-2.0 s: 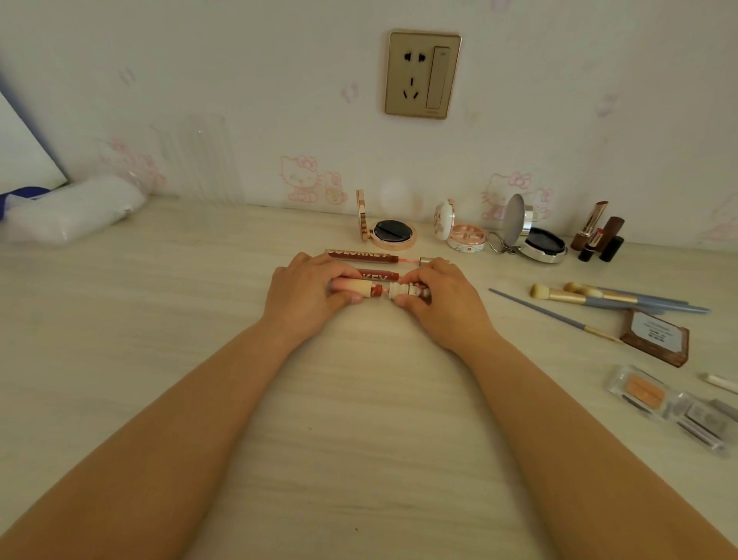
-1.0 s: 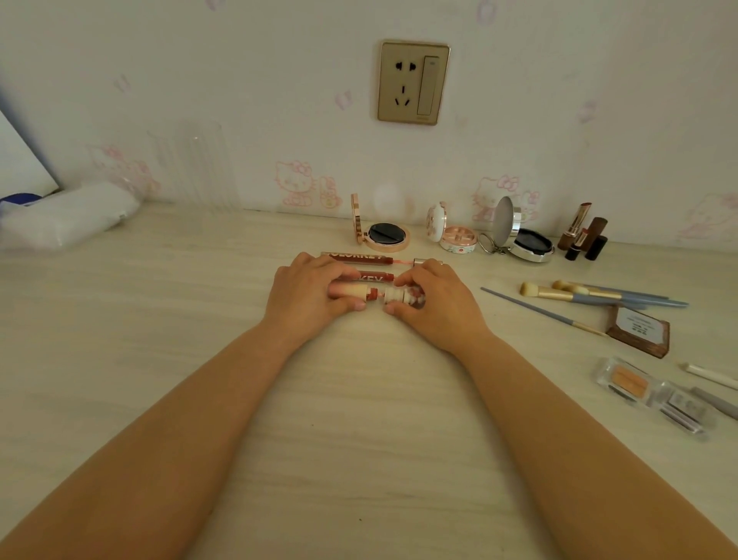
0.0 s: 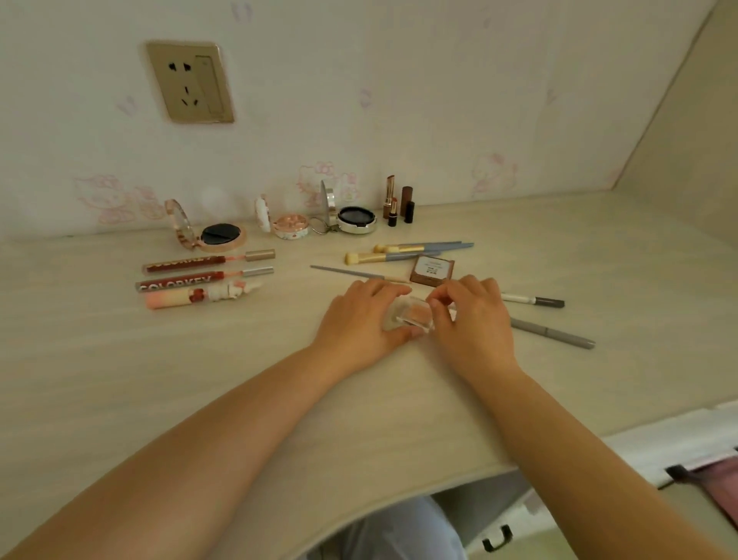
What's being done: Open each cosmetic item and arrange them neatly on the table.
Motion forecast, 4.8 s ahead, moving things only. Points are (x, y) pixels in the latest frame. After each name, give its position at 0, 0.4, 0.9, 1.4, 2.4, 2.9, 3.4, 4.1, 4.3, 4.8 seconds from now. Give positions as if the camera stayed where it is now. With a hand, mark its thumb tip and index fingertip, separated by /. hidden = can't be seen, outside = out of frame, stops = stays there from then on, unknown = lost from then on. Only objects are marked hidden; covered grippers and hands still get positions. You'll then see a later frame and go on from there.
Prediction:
orange eyeshadow in clear case: (413, 314) (416, 313) (308, 295) (217, 292) (201, 327) (212, 319) (214, 326) (225, 311) (224, 309) (266, 259)
left hand: (425, 326)/(410, 282) (430, 322)/(419, 289) (326, 293)/(314, 272) (193, 289)/(223, 289) (208, 314)/(222, 292) (230, 336)/(205, 283) (239, 344)/(221, 294) (211, 325)/(193, 286) (213, 326)/(196, 288) (251, 255)/(241, 216)
right hand: (437, 299)/(432, 298) (442, 301)/(434, 294) (328, 287)/(325, 275) (204, 303)/(214, 314) (196, 340)/(193, 290) (226, 310)/(216, 315) (231, 317)/(219, 335) (254, 301)/(223, 298) (232, 308)/(230, 281) (280, 280)/(275, 247)

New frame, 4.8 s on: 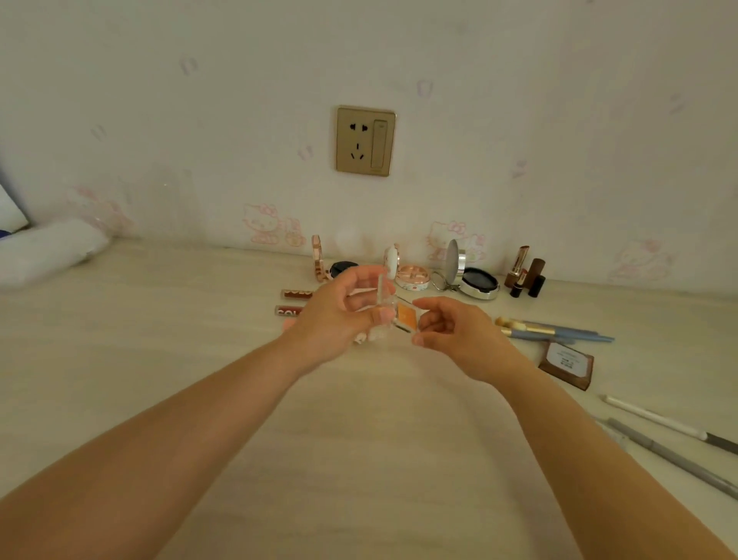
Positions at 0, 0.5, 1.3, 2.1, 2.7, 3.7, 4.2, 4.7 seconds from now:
orange eyeshadow in clear case: (404, 315) (432, 294) (422, 304) stops
pink eyeshadow in clear case: (612, 435) (612, 435) (612, 435) (612, 435) (598, 436) (426, 355) (423, 363) (427, 362)
left hand: (394, 310)/(392, 271) (423, 296)/(419, 262) (416, 305)/(409, 271) (538, 379)/(538, 355) (617, 465)/(596, 410) (463, 382)/(451, 322) (459, 395)/(448, 326) (459, 385)/(442, 322)
right hand: (408, 337)/(408, 301) (437, 305)/(436, 280) (429, 311)/(427, 290) (584, 351)/(570, 346) (608, 402)/(597, 397) (436, 353)/(414, 357) (434, 365)/(412, 376) (437, 362)/(415, 375)

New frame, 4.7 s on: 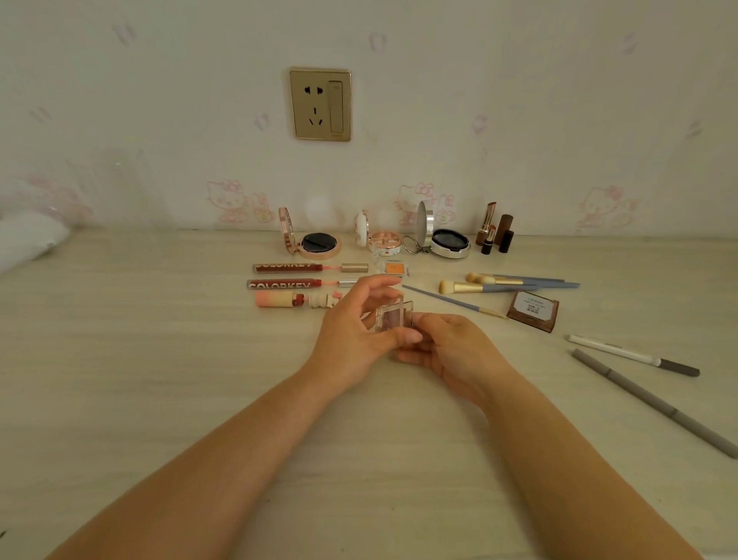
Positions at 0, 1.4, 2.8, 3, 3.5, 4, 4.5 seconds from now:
pink eyeshadow in clear case: (393, 318) (406, 323) (437, 269) stops
brown eyeshadow palette: (533, 311) (533, 311) (533, 311) (533, 311) (535, 309) (548, 310) (523, 286)
left hand: (425, 336)/(405, 277) (393, 333)/(392, 289) (431, 269)/(423, 233) (445, 252)/(436, 225) (542, 321)/(516, 289) (571, 320)/(519, 299) (524, 289)/(525, 272)
right hand: (406, 318)/(385, 332) (415, 334)/(412, 300) (445, 270)/(443, 249) (495, 236)/(485, 226) (573, 315)/(561, 301) (574, 313)/(556, 317) (554, 270)/(537, 261)

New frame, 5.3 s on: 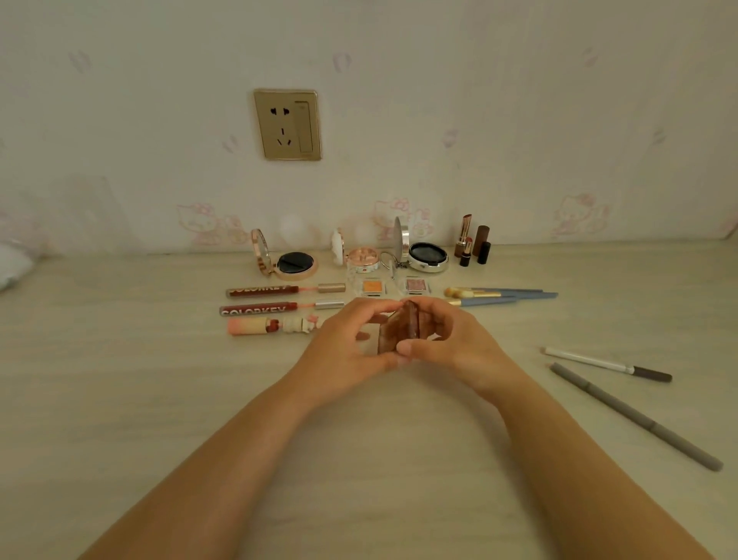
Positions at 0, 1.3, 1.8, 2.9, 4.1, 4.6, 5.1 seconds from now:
brown eyeshadow palette: (399, 330) (397, 343) (403, 335) (481, 257) (470, 278) (468, 284) (469, 285)
left hand: (413, 354)/(409, 298) (410, 376)/(403, 306) (392, 353)/(380, 292) (469, 270)/(463, 227) (458, 288)/(447, 253) (453, 291)/(442, 257) (485, 260)/(466, 246)
right hand: (392, 346)/(393, 305) (410, 337)/(395, 324) (419, 325)/(404, 305) (484, 278)/(482, 243) (473, 289)/(472, 258) (474, 294)/(470, 266) (515, 262)/(501, 254)

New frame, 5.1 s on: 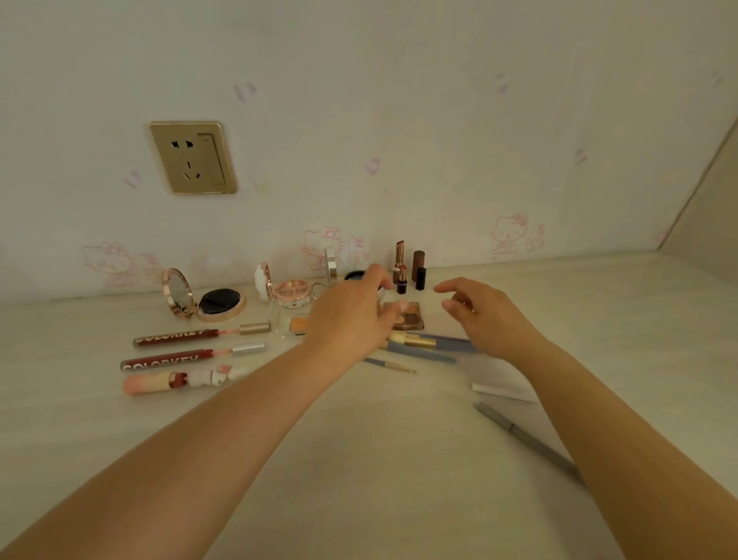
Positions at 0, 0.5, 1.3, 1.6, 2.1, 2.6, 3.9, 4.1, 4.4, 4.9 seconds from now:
gray eyebrow pencil: (532, 442) (541, 454) (368, 435) (206, 424) (163, 426) (166, 431) (179, 440) (184, 432) (190, 445) (164, 419)
left hand: (406, 297)/(388, 281) (525, 426)/(526, 395) (360, 417)/(358, 413) (208, 420)/(217, 404) (149, 427)/(169, 415) (152, 424)/(167, 421) (146, 448)/(154, 442) (160, 439)/(157, 439) (167, 452)/(150, 450) (130, 419)/(153, 408)
right hand: (442, 295)/(430, 286) (538, 417)/(531, 417) (394, 426)/(392, 438) (236, 405)/(233, 426) (202, 408)/(201, 418) (191, 422)/(204, 417) (179, 440)/(210, 438) (183, 433)/(196, 455) (171, 454)/(197, 462) (250, 385)/(230, 375)

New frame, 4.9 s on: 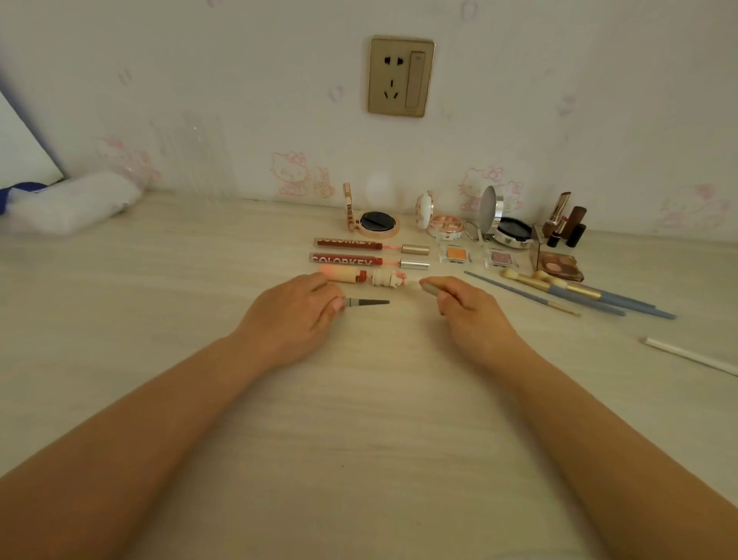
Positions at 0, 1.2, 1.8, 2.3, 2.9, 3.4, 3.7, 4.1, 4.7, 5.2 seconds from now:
gray eyebrow pencil: (349, 303) (341, 295) (336, 297) stops
gray pencil cap: (431, 289) (414, 284) stops
white pencil with dark cap: (702, 360) (702, 360) (702, 360) (702, 360) (702, 360) (671, 356) (673, 360) (631, 345) (365, 319) (375, 322)
left hand: (343, 291)/(347, 291) (347, 292)/(354, 284) (346, 295)/(351, 285) (353, 300)/(353, 284) (435, 299)/(439, 292) (671, 354)/(675, 337) (697, 356)/(688, 333) (679, 350)/(652, 340) (361, 320)/(347, 332) (368, 313)/(365, 323)
right hand: (437, 287)/(415, 276) (408, 277)/(411, 288) (403, 289)/(409, 286) (401, 293)/(410, 281) (481, 298)/(486, 297) outside outside (731, 360)/(721, 354) (386, 307)/(382, 314) (390, 300)/(378, 320)

